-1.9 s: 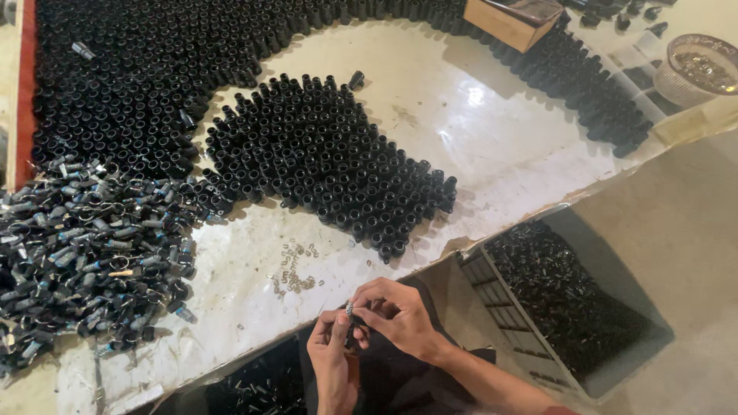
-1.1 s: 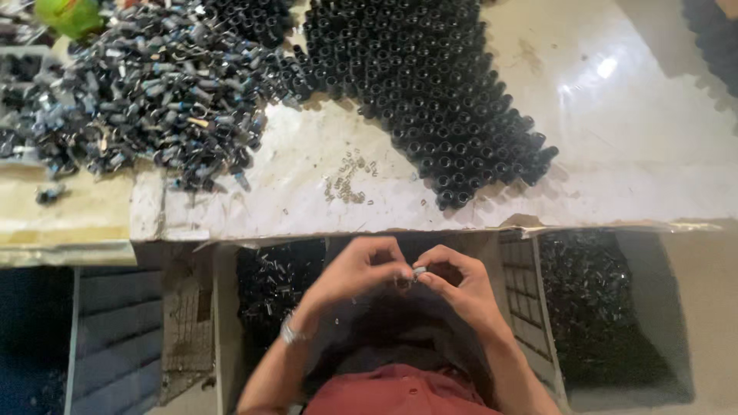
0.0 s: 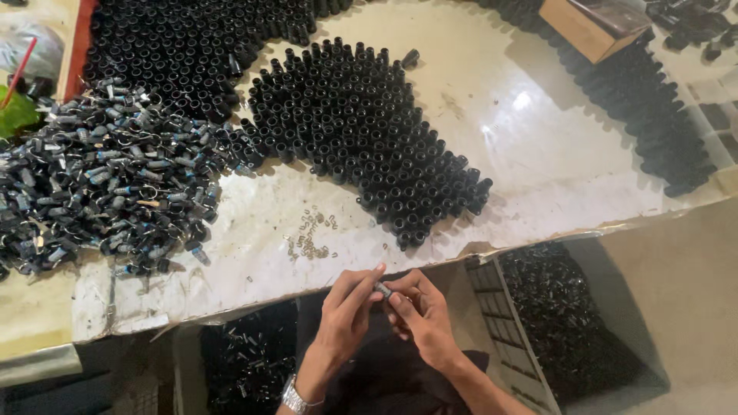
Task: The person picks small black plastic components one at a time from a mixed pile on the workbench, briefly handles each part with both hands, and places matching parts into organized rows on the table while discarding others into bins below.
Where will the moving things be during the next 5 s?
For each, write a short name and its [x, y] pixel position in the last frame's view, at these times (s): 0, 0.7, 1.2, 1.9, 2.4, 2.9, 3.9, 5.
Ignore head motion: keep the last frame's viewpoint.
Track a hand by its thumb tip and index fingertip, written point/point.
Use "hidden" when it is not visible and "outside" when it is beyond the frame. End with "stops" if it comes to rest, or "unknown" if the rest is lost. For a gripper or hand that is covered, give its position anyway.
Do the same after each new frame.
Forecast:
grey lock cylinder with key: [384, 290] [265, 395] hidden hidden hidden hidden hidden hidden
grey lock cylinder with key: hidden hidden [220, 245] [228, 249] [269, 259] [323, 282] [349, 286] [415, 284]
black cylindrical lock housing: [371, 293] [275, 364] hidden hidden hidden hidden hidden hidden
left hand: [375, 292]/[382, 266] [278, 366]/[298, 334] [211, 251]/[209, 233] [234, 268]/[241, 252] [278, 262]/[266, 249] [320, 287]/[322, 275] [344, 298]/[343, 286] [370, 225]/[361, 210]
right hand: [396, 296]/[392, 292] [333, 319]/[333, 308] [323, 270]/[317, 254] [326, 266]/[321, 259] [331, 257]/[329, 243] [352, 282]/[347, 275] [361, 289]/[361, 284] [419, 287]/[411, 285]

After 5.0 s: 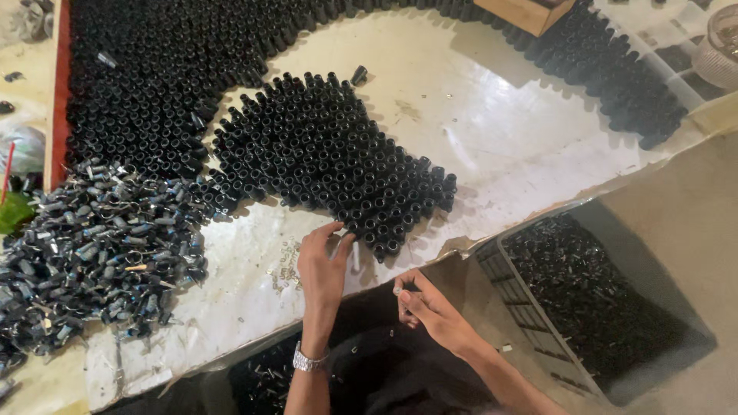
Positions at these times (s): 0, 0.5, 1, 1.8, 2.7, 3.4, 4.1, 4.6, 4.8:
grey lock cylinder with key: [399, 292] [400, 288] [365, 306] [371, 338] hidden hidden hidden hidden hidden
grey lock cylinder with key: hidden hidden hidden hidden hidden hidden [317, 311] [353, 309] [352, 305]
black cylindrical lock housing: [343, 232] [347, 239] [349, 307] [360, 337] hidden hidden hidden hidden hidden
left hand: [346, 242]/[335, 229] [356, 246]/[342, 232] [356, 310]/[350, 292] [359, 334]/[353, 304] [203, 276]/[193, 259] [238, 268]/[231, 263] [301, 304]/[304, 293] [357, 319]/[346, 304] [352, 316]/[342, 307]
right hand: [402, 294]/[396, 293] [405, 298]/[397, 282] [379, 312]/[372, 308] [384, 346]/[388, 349] [298, 286]/[286, 274] [319, 275]/[307, 266] [345, 299]/[340, 293] [362, 309]/[362, 303] [359, 310]/[360, 302]

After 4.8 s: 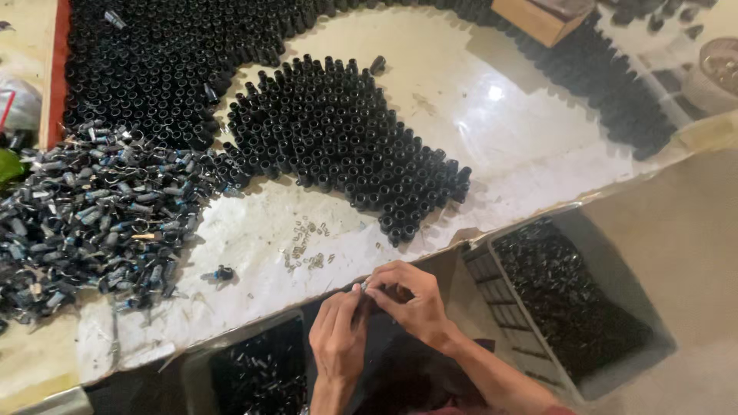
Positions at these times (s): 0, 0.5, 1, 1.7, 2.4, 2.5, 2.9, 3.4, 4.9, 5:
grey lock cylinder with key: [364, 287] [367, 292] [380, 286] [393, 285] [393, 290] [401, 279] [380, 294] [333, 336] hidden hidden
grey lock cylinder with key: [220, 274] [220, 274] [220, 274] [220, 274] [220, 274] [220, 274] [220, 274] [220, 274] [246, 271] [238, 273]
black cylindrical lock housing: hidden hidden hidden hidden [329, 214] [356, 248] [370, 294] [323, 334] hidden hidden
left hand: [363, 297]/[356, 288] [356, 317]/[353, 295] [366, 309]/[371, 288] [349, 263]/[348, 252] [344, 216]/[328, 212] [358, 247]/[344, 243] [368, 296]/[374, 268] [321, 341]/[310, 294] [254, 273]/[241, 266] [248, 278]/[234, 274]
right hand: [371, 292]/[373, 285] [376, 297]/[378, 290] [389, 293]/[390, 285] [397, 283]/[394, 278] [402, 297]/[394, 284] [409, 284]/[404, 274] [388, 297]/[390, 290] [348, 311]/[338, 307] [335, 268]/[327, 261] [332, 267]/[326, 261]

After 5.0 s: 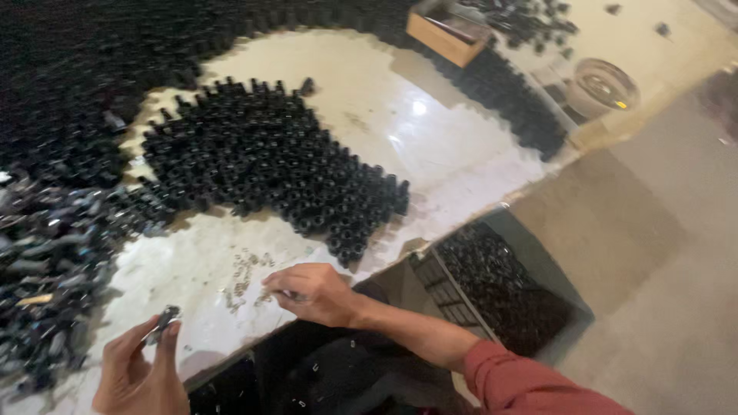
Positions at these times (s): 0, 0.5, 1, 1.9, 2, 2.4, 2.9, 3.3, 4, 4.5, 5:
grey lock cylinder with key: [163, 323] [184, 309] [211, 345] [331, 339] [339, 335] [350, 308] [340, 321] [343, 327] [330, 330] [323, 376] [336, 364]
black cylindrical lock housing: hidden hidden hidden hidden hidden hidden hidden hidden [308, 346] [308, 356] [308, 366]
left hand: [177, 327]/[158, 325] [191, 308]/[176, 302] [209, 346]/[206, 335] [319, 342]/[315, 349] [280, 304]/[280, 308] [258, 237]/[253, 212] [322, 307]/[316, 291] [335, 332]/[335, 323] [319, 354]/[306, 319] [325, 382]/[324, 368] [316, 379]/[298, 344]
right hand: [275, 300]/[268, 294] [280, 302]/[272, 297] [281, 307]/[270, 302] [334, 340]/[329, 335] [343, 332]/[337, 327] [366, 323]/[344, 301] [359, 326]/[338, 306] [353, 331]/[355, 322] [341, 332]/[340, 329] [338, 375]/[337, 388] [353, 350]/[349, 380]

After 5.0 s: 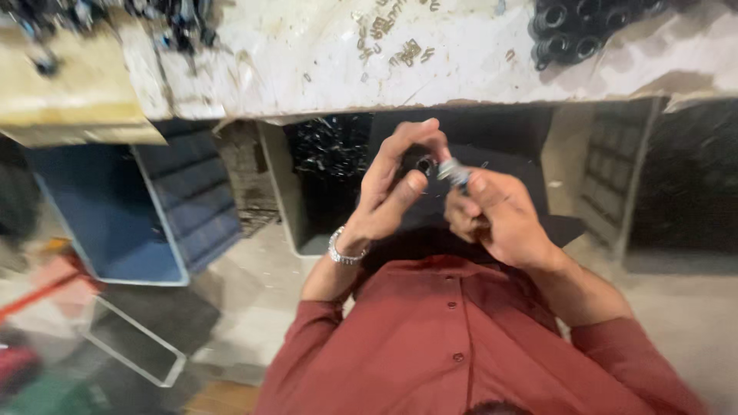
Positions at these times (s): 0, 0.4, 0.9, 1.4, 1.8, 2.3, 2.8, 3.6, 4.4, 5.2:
grey lock cylinder with key: [454, 174] [444, 168] [403, 175] hidden hidden hidden hidden hidden hidden hidden
grey lock cylinder with key: hidden hidden hidden hidden hidden hidden [469, 128] [577, 126] [582, 85] [362, 167]
black cylindrical lock housing: [423, 166] [418, 163] [396, 174] [274, 172] hidden hidden hidden hidden hidden hidden
black cylindrical lock housing: hidden hidden hidden hidden hidden hidden hidden hidden outside [338, 153]
left hand: [425, 185]/[424, 134] [433, 167]/[418, 123] [389, 158]/[366, 123] [287, 147]/[291, 128] outside [226, 26]/[224, 25] [469, 128]/[460, 125] [482, 25]/outside [515, 20]/outside [349, 144]/[367, 117]
right hand: [484, 173]/[458, 198] [459, 182]/[475, 189] [418, 168]/[437, 192] [430, 87]/[428, 42] [478, 60]/[464, 44] [472, 114]/[475, 105] [477, 129]/[486, 121] [591, 123]/[576, 113] [584, 99]/[586, 64] [466, 126]/[483, 93]

